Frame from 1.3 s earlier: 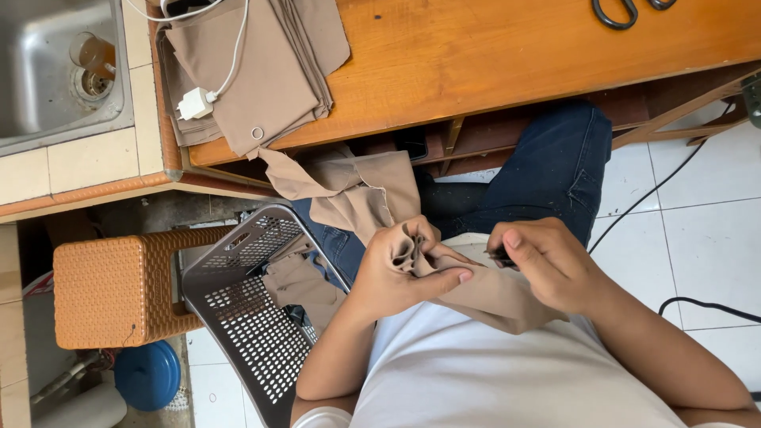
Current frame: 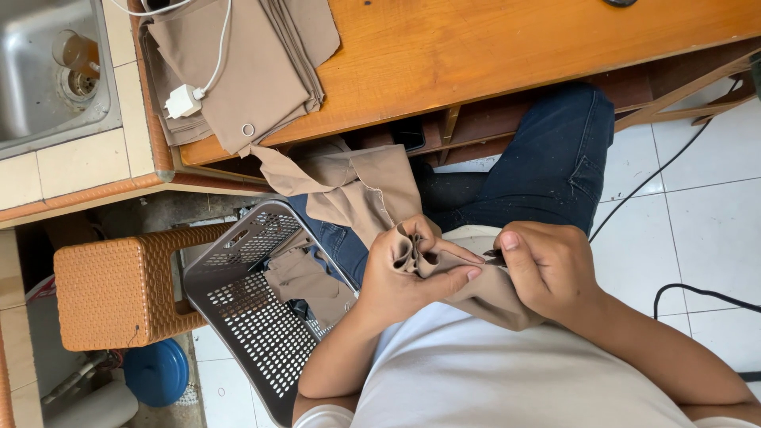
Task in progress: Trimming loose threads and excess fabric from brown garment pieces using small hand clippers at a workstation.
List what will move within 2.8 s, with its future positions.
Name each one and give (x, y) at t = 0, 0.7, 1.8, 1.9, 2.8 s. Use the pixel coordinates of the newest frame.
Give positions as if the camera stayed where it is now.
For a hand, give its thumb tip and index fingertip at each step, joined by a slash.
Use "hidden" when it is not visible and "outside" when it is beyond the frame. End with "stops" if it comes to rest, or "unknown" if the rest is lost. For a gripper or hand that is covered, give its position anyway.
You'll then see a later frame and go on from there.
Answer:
left hand: (487, 274)/(430, 266) (480, 264)/(430, 270) (475, 264)/(428, 270) stops

